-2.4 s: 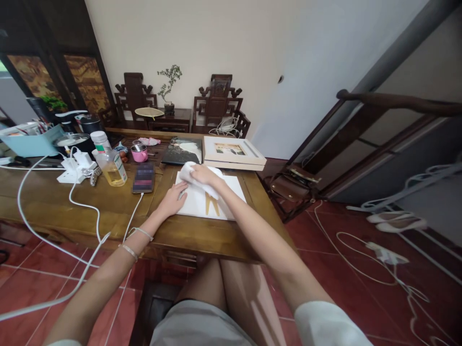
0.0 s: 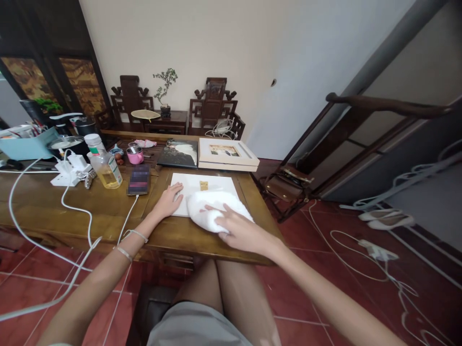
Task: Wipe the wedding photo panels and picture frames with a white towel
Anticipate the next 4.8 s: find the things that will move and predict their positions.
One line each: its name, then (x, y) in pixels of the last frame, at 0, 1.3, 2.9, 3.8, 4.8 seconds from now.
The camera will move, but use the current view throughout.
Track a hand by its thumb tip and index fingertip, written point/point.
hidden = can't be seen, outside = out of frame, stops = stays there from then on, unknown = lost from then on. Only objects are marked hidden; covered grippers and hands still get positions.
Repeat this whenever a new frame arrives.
white towel: (215, 209) (194, 183) (249, 194) hidden (239, 202)
white photo panel with couple portrait: (202, 193) (202, 193) (223, 186) (198, 180) (179, 138)
left hand: (183, 196)/(187, 188) (172, 182)/(175, 172) (177, 193)/(167, 177) (175, 192)/(176, 186) (185, 166)/(183, 169)
right hand: (227, 231)/(213, 232) (191, 203)/(180, 201) (241, 207)/(246, 209) unknown

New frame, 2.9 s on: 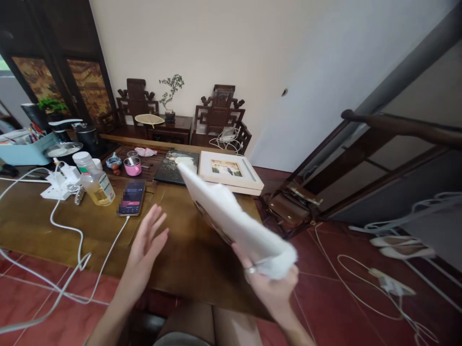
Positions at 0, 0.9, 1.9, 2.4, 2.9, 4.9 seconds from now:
white towel: (249, 231) hidden (236, 242) stops
white photo panel with couple portrait: (220, 219) (194, 210) (178, 156) (181, 153) (178, 150) (178, 169)
dark photo panel with bride in gown: (173, 167) (173, 167) (173, 167) (177, 176) (173, 179) (172, 235)
left hand: (165, 232)/(157, 207) (166, 223)/(169, 211) (182, 186)/(180, 187) (175, 175)/(173, 176) (168, 183)/(168, 181) (159, 267)/(147, 257)

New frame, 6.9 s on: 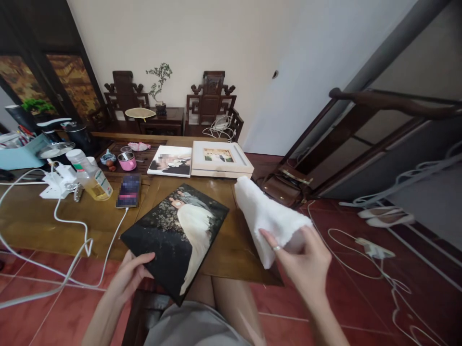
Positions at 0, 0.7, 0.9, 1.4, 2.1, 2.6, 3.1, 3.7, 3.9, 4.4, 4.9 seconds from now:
white towel: (266, 217) (256, 216) (275, 187) (231, 205) (229, 208) (225, 199) (231, 234) (228, 211) (229, 230) (224, 198) (227, 208)
dark photo panel with bride in gown: (178, 236) (197, 230) (198, 225) stops
left hand: (155, 256)/(152, 240) (172, 215)/(169, 209) (172, 210)/(167, 205) (177, 203)/(161, 195) (177, 210)/(171, 191) (178, 211)/(175, 196) (175, 208)/(175, 195) (169, 203)/(171, 193) stops
right hand: (270, 231)/(290, 249) (271, 209)/(276, 201) (278, 205)/(272, 204) (229, 221)/(215, 214) (239, 230)/(216, 222) (229, 217)/(214, 206) (244, 267)/(228, 265) (230, 232)/(218, 226) (243, 262)/(228, 259) (223, 212)/(214, 204) (231, 225)/(219, 218)

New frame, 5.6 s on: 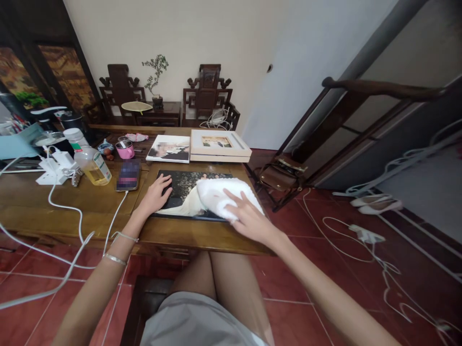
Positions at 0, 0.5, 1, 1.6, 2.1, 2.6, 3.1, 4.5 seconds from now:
white towel: (227, 198) (224, 196) (224, 173) (228, 199) (225, 193) (215, 174) (210, 210) (196, 202)
right hand: (235, 220)/(221, 216) (228, 218)/(215, 216) (223, 184)/(214, 179) (237, 222)/(224, 218) (229, 213)/(216, 208) (209, 186)/(202, 179) (220, 238)/(201, 233) (195, 227)/(179, 222)

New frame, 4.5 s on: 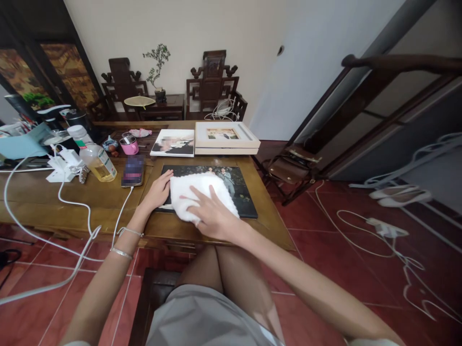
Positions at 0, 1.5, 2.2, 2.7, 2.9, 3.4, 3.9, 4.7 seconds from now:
white towel: (201, 196) (185, 165) (235, 182) (232, 171) (233, 171) (234, 184) (237, 197) (230, 185)
right hand: (200, 221)/(184, 216) (168, 165)/(167, 165) (232, 199)/(225, 198) (227, 180)/(223, 181) (226, 181)/(221, 181) (232, 197)/(227, 199) (241, 219)/(232, 220) (227, 203)/(220, 201)

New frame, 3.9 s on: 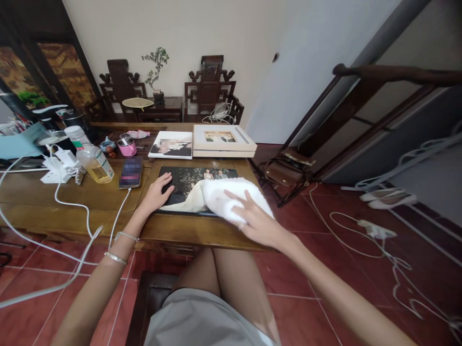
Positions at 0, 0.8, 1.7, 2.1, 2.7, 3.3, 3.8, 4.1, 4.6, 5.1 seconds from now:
white towel: (235, 200) (228, 188) (220, 200) (212, 171) (212, 200) (203, 199) (234, 172) (193, 184) (232, 195) (177, 168)
left hand: (174, 186)/(175, 177) (173, 185)/(175, 176) (172, 185)/(176, 176) (172, 186)/(175, 177) (171, 186)/(176, 177) (170, 185)/(176, 177) (170, 186)/(175, 177) (165, 177)/(171, 170) (175, 187)/(178, 179) (174, 187)/(177, 181)
right hand: (239, 222)/(230, 223) (225, 205)/(218, 204) (223, 225)/(210, 224) (205, 182)/(200, 180) (218, 222)/(205, 218) (205, 223)/(191, 220) (221, 178)/(218, 177) (188, 203)/(179, 199) (228, 210)/(221, 211) (164, 169)/(162, 169)

